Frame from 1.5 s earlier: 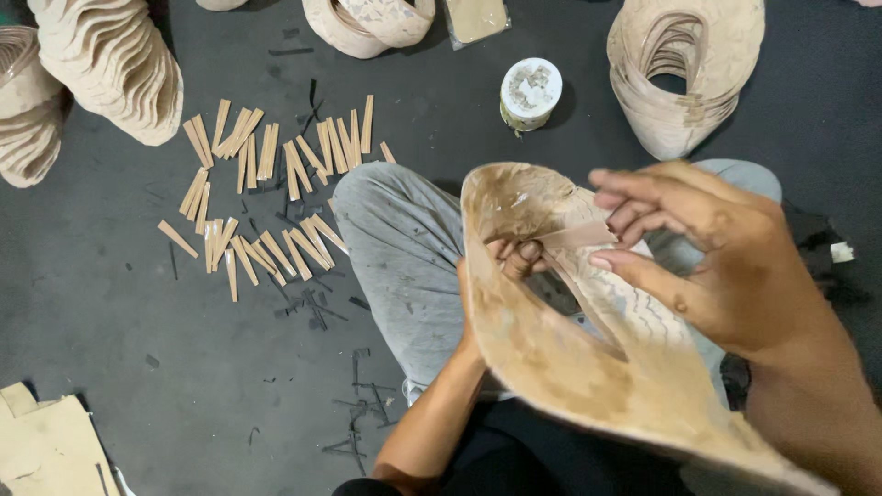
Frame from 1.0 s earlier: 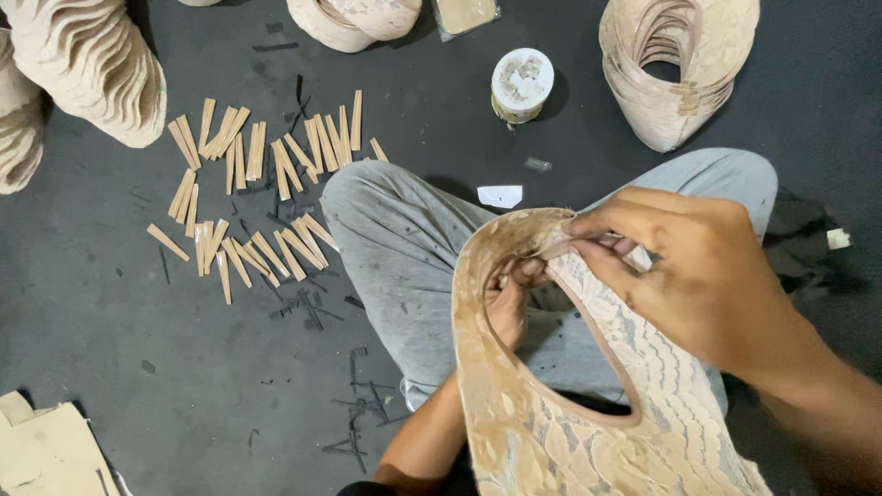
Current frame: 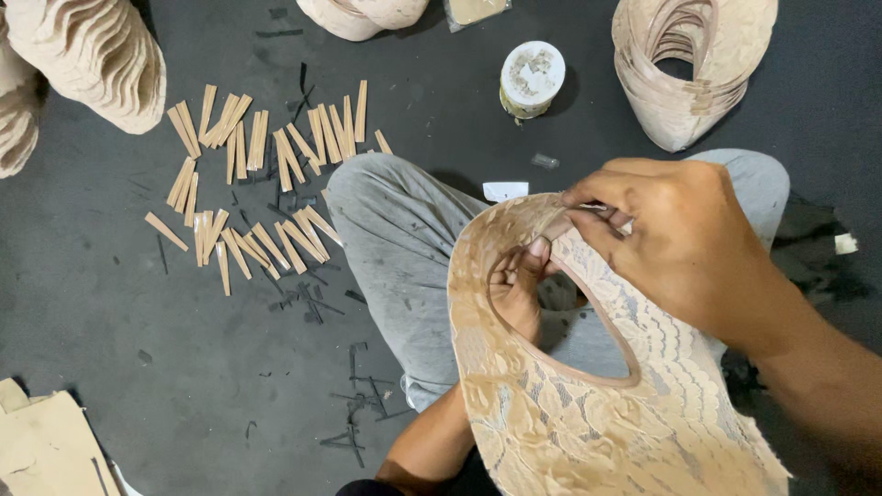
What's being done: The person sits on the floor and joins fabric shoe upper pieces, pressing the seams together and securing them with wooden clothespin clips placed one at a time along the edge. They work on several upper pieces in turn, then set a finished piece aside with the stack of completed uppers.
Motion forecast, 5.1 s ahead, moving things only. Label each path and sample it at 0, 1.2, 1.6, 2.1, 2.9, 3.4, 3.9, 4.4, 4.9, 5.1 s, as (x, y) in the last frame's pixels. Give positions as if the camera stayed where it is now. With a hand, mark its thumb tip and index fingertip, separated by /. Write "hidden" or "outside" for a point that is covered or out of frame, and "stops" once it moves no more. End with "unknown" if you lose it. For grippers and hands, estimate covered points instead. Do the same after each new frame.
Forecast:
beige lace shoe upper: (648, 358) (619, 366) (624, 349) (589, 404) (663, 369) (663, 355) (654, 352) (648, 354) (651, 371) (642, 350)
left hand: (537, 244)/(549, 239) (528, 230)/(543, 230) (537, 236)/(549, 224) (521, 237)/(542, 234) (527, 250)/(555, 226) (539, 260)/(556, 245) (546, 254)/(553, 238) (551, 255)/(557, 253) (549, 247)/(555, 246) (548, 248)/(563, 245)
right hand: (569, 224)/(568, 200) (582, 272)/(570, 252) (571, 262)/(582, 213) (572, 292)/(563, 263) (578, 278)/(582, 250) (565, 248)/(576, 227) (568, 246)/(573, 216) (571, 248)/(576, 226) (589, 302)/(591, 273) (595, 274)/(596, 251)

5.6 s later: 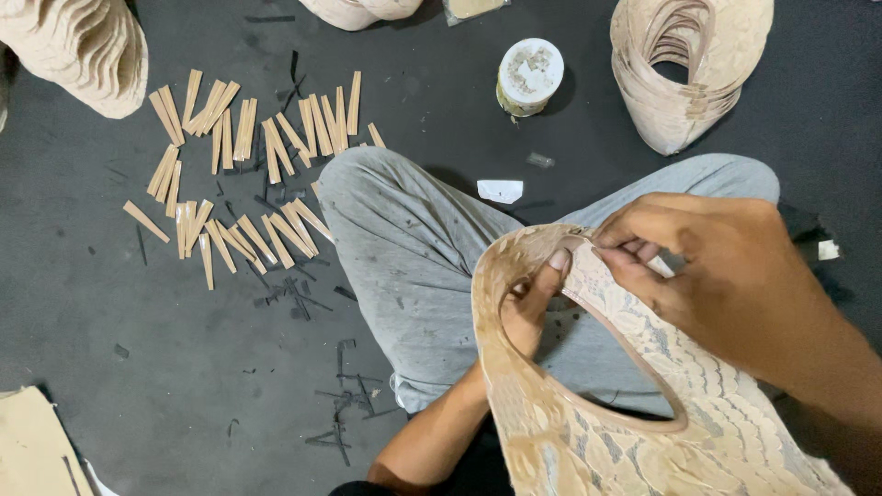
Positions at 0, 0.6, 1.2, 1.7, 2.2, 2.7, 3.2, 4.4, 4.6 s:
beige lace shoe upper: (668, 365) (650, 367) (626, 354) (570, 336) (571, 320) (563, 333) (566, 334) (599, 211) (599, 219)
left hand: (561, 258)/(573, 253) (567, 262)/(577, 256) (559, 256)/(561, 244) (530, 262)/(535, 252) (519, 262)/(526, 252) (530, 265)/(537, 243) (542, 258)/(540, 237) (562, 242)/(575, 221) (567, 249)/(581, 227)
right hand: (600, 271)/(612, 247) (581, 271)/(574, 180) (586, 237)/(576, 162) (564, 245)/(565, 150) (566, 254)/(575, 149) (569, 247)/(585, 154) (573, 238)/(595, 156) (670, 235)/(702, 140) (641, 250)/(679, 144)

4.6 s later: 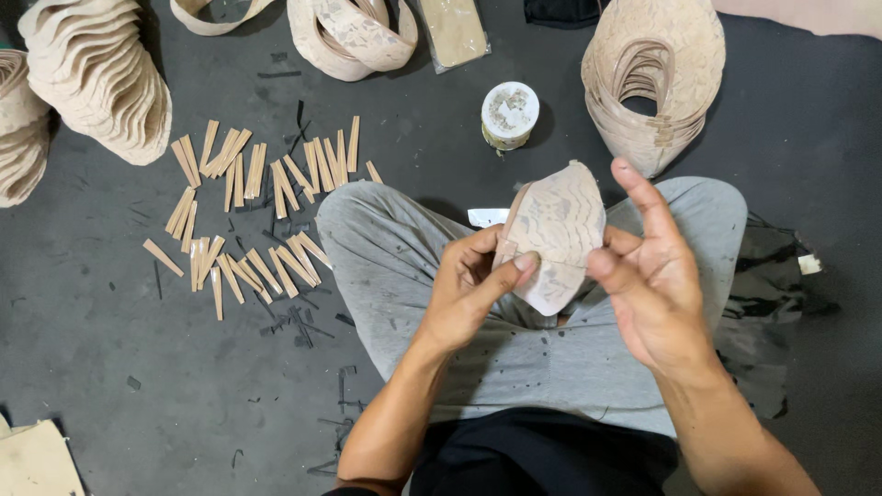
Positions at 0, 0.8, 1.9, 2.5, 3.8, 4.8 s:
beige lace shoe upper: (554, 234) (558, 212) (563, 213) (559, 212) (555, 211) (507, 308)
left hand: (527, 263)/(540, 243) (473, 185)/(489, 197) (541, 231)/(548, 199) (537, 231)/(546, 199) (554, 266)/(556, 239) (505, 250)/(514, 243)
right hand: (590, 260)/(621, 166) (618, 231)/(643, 163) (608, 237)/(640, 166) (603, 238)/(627, 171) (607, 227)/(625, 167) (634, 249)/(645, 205)

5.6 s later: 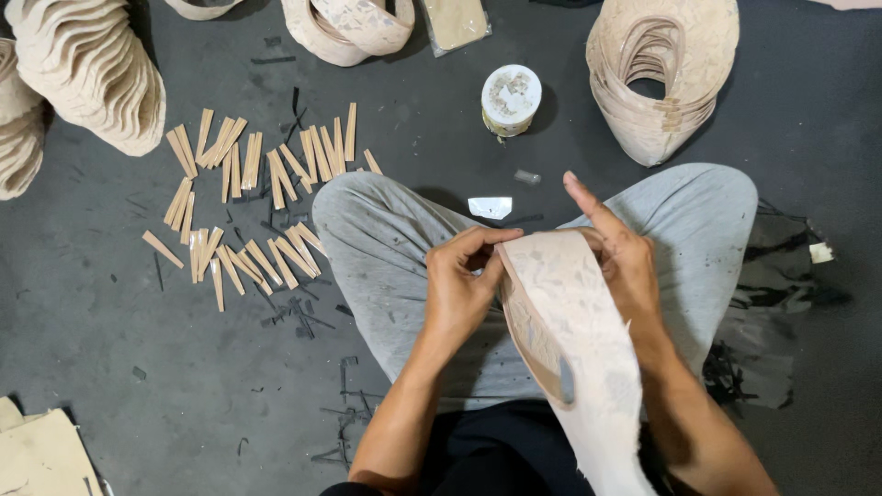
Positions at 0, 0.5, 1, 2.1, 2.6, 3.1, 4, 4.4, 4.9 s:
beige lace shoe upper: (579, 324) (551, 291) (533, 203) (567, 203) (575, 202) (576, 230) (558, 215) (556, 216) (554, 221)
left hand: (506, 248)/(516, 232) (484, 235)/(488, 211) (496, 234)/(509, 222) (464, 201)/(469, 176) (480, 228)/(457, 199) (552, 236)/(547, 215) (503, 211)/(522, 224) (511, 221)/(528, 235) (533, 244)/(543, 226)
right hand: (553, 255)/(572, 176) (630, 225)/(596, 169) (563, 271)/(622, 161) (608, 228)/(663, 156) (630, 223)/(676, 150) (619, 223)/(649, 145) (604, 230)/(638, 156) (604, 230)/(575, 208) (611, 235)/(587, 224)

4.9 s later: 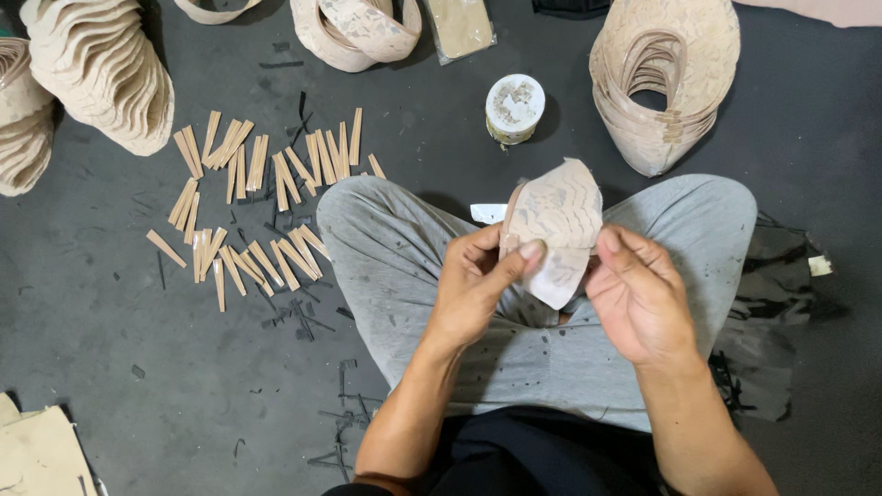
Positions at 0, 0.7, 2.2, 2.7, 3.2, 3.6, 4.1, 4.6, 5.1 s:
beige lace shoe upper: (554, 229) (577, 218) (563, 220) (527, 210) (541, 240) (536, 238) (528, 233) (528, 239) (521, 212)
left hand: (532, 251)/(543, 233) (538, 253)/(528, 204) (509, 220)/(515, 197) (511, 237)/(508, 225) (512, 248)/(516, 248) (516, 249)/(524, 253) (502, 249)/(520, 240) (495, 250)/(507, 240) (504, 260)/(509, 244)
right hand: (610, 243)/(587, 233) (571, 246)/(560, 241) (607, 237)/(587, 203) (572, 246)/(575, 223) (584, 241)/(621, 202) (578, 239)/(619, 197) (588, 223)/(600, 186) (588, 226)/(571, 223) (612, 190)/(561, 190)

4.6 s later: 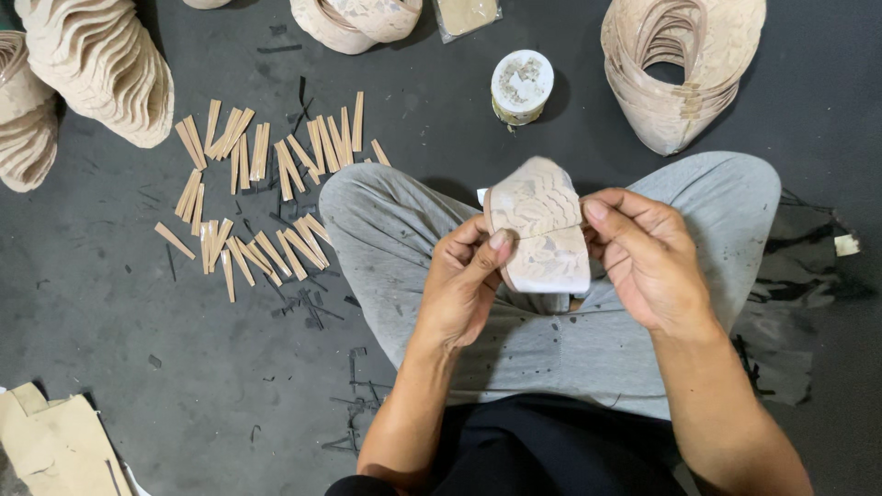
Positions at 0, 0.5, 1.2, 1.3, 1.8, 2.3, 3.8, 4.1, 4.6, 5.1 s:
beige lace shoe upper: (537, 225) (529, 197) (461, 348) (519, 339) (526, 342) (538, 341) (556, 347) (552, 346) (555, 338) (567, 369)
left hand: (503, 236)/(516, 226) (512, 247)/(518, 230) (508, 265)/(496, 215) (504, 262)/(491, 213) (492, 254)/(477, 223) (483, 252)/(472, 228) (512, 247)/(511, 232) (511, 247)/(508, 233) (509, 253)/(503, 243) (505, 254)/(502, 243)
right hand: (600, 209)/(582, 207) (626, 172)/(572, 173) (577, 257)/(573, 217) (557, 232)/(566, 194) (530, 265)/(537, 247) (529, 237)/(544, 226) (531, 239)/(527, 152) (530, 239)/(531, 155) (524, 234)/(523, 150) (519, 273)/(517, 199)

